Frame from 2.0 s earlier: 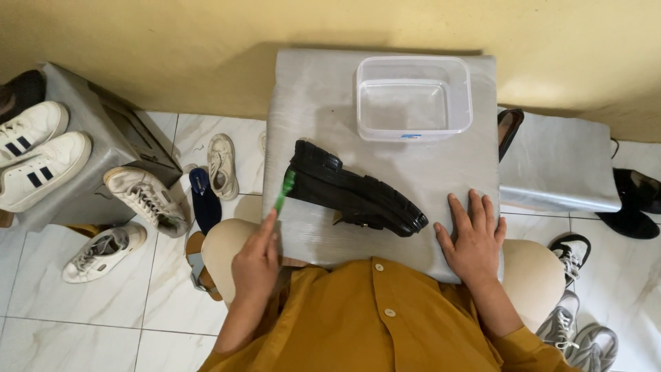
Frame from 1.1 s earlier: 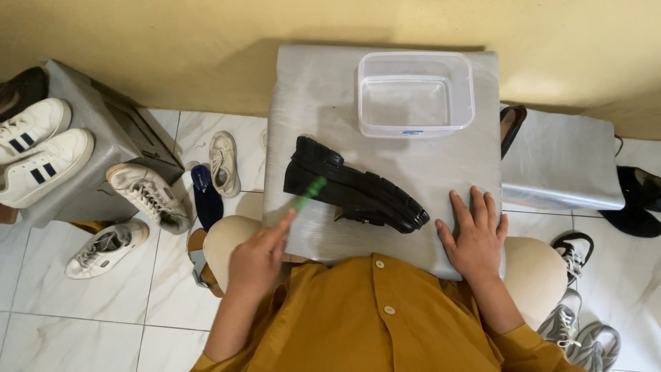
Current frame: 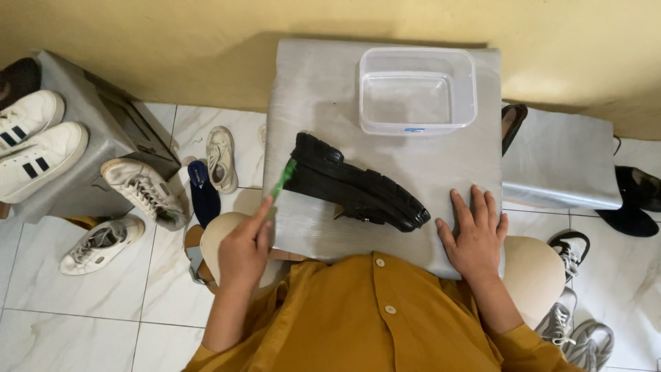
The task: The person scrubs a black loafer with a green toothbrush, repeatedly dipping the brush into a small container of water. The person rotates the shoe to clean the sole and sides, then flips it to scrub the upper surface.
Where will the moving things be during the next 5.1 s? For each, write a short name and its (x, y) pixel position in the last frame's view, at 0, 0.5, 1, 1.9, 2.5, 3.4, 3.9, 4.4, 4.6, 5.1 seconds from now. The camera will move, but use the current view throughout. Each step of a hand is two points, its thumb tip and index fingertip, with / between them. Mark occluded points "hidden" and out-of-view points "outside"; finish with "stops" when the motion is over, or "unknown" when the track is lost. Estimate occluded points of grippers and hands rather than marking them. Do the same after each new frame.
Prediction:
green toothbrush: (279, 186) (289, 201) (295, 203) (319, 203) (303, 189) (320, 206) (323, 214) (318, 218) (278, 207) (319, 220)
left hand: (266, 225)/(270, 196) (275, 242)/(279, 218) (287, 239)/(289, 215) (296, 240)/(311, 209) (282, 231)/(295, 199) (301, 246)/(307, 216) (300, 246)/(311, 228) (294, 242)/(304, 229) (261, 239)/(268, 221) (290, 243)/(304, 228)

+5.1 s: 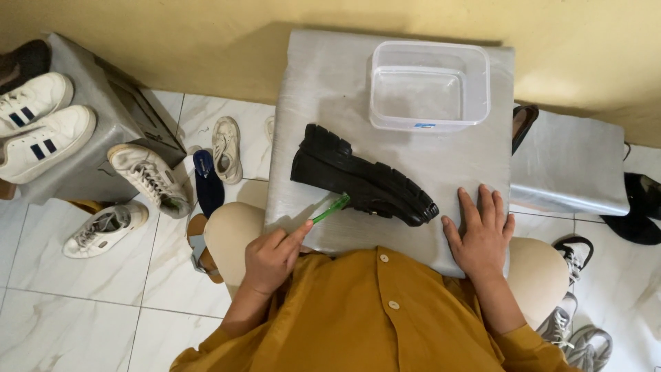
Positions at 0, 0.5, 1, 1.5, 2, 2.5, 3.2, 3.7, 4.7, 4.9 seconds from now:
green toothbrush: (325, 214) (322, 201) (336, 207) (335, 210) (337, 210) (334, 208) (300, 191) (309, 193) (320, 198) (326, 200)
left hand: (296, 236)/(311, 221) (305, 225)/(318, 207) (321, 233)/(331, 214) (317, 237)/(327, 219) (321, 236)/(330, 219) (322, 230)/(332, 212) (293, 216)/(301, 193) (297, 219)/(306, 199) (309, 228)/(317, 208) (312, 225)/(322, 207)

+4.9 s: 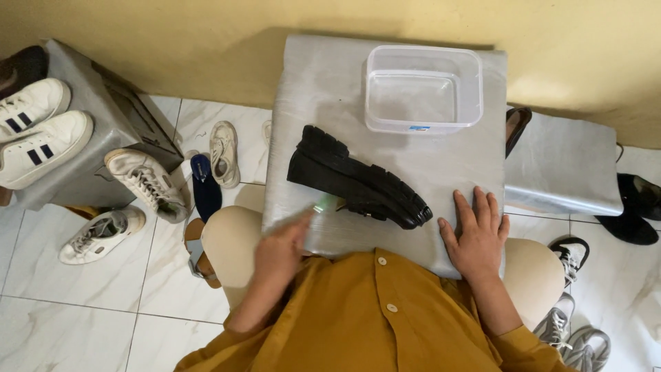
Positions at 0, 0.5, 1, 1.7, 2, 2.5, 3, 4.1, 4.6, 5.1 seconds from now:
green toothbrush: (320, 208) (312, 198) (308, 198) (309, 200) (305, 197) (311, 200) (302, 199) (292, 198) (304, 206) (293, 202)
black chunky loafer: (358, 183) (358, 183) (358, 183) (358, 183) (358, 183) (358, 183) (358, 183) (358, 183) (358, 183) (366, 170)
left hand: (306, 232)/(316, 214) (303, 224)/(314, 204) (302, 225)/(307, 215) (299, 229)/(307, 208) (296, 223)/(303, 203) (303, 225)/(311, 205) (294, 225)/(299, 203) (284, 229)/(288, 205) (291, 237)/(298, 213) (272, 238)/(280, 215)
right hand: (440, 220)/(457, 193) (440, 220)/(457, 192) (441, 220)/(458, 192) (440, 220)/(457, 192) (441, 220)/(458, 193) (441, 220)/(458, 193) (441, 220)/(458, 193) (441, 219)/(457, 192) (442, 219)/(458, 192) (410, 203)/(423, 163)

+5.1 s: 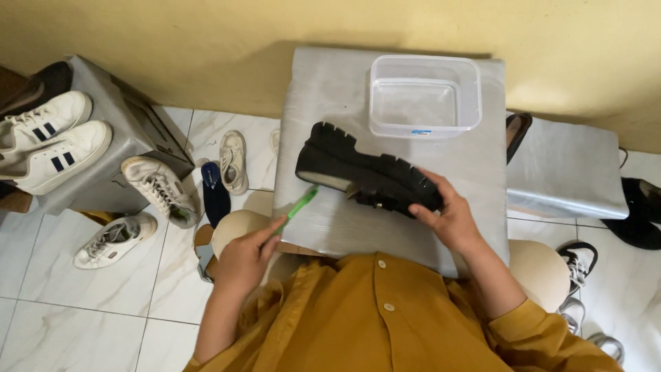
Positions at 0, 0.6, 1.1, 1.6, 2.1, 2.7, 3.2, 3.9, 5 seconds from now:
green toothbrush: (296, 208) (301, 199) (320, 180) (313, 158) (349, 191) (294, 120) (282, 173) (325, 188) (282, 200)
black chunky loafer: (367, 177) (357, 200) (359, 200) (359, 200) (359, 200) (360, 199) (327, 204) (347, 208) (360, 231)
left hand: (276, 242)/(284, 220) (283, 231)/(291, 206) (304, 214)/(312, 190) (283, 178)/(301, 165) (323, 198)/(331, 200) (283, 146)/(272, 164) (313, 207)/(291, 210) (336, 237)/(319, 212) (304, 245)/(287, 233)
right hand: (410, 208)/(422, 169) (409, 210)/(402, 203) (469, 204)/(458, 188) (499, 200)/(479, 180) (499, 202)/(479, 180) (389, 260)/(405, 197) (356, 275)/(347, 220) (412, 205)/(414, 176) (414, 246)/(419, 195)

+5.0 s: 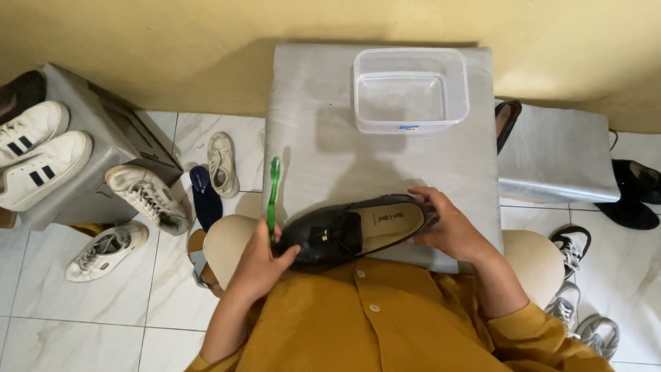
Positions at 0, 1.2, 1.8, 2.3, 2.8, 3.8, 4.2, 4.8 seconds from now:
green toothbrush: (272, 204) (346, 108) (399, 81) (413, 65) (371, 101) (327, 196) stops
black chunky loafer: (353, 230) (346, 151) stops
left hand: (297, 249)/(279, 237) (330, 115)/(320, 123) (378, 88)/(381, 90) (400, 70)/(387, 77) (355, 125)/(352, 110) (319, 215)/(317, 194) (321, 209)/(317, 213) (318, 208)/(321, 195)
right hand: (408, 244)/(411, 191) (431, 184)/(460, 148) (432, 184)/(450, 149) (432, 184)/(446, 151) (433, 187)/(439, 159) (426, 187)/(428, 166) stops

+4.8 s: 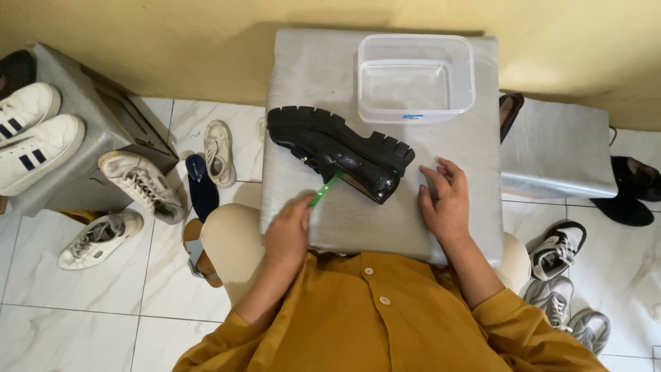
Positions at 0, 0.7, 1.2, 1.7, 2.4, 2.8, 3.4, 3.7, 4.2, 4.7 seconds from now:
green toothbrush: (321, 193) (316, 193) (323, 200) (345, 213) (339, 210) (343, 213) (324, 195) (323, 195) (323, 192) (340, 201)
left hand: (313, 210)/(316, 196) (305, 210)/(308, 195) (312, 215)/(319, 204) (332, 227)/(341, 214) (320, 227)/(330, 222) (328, 226)/(337, 216) (308, 220)/(319, 199) (306, 214)/(319, 195) (307, 217)/(316, 195) (322, 227)/(333, 207)

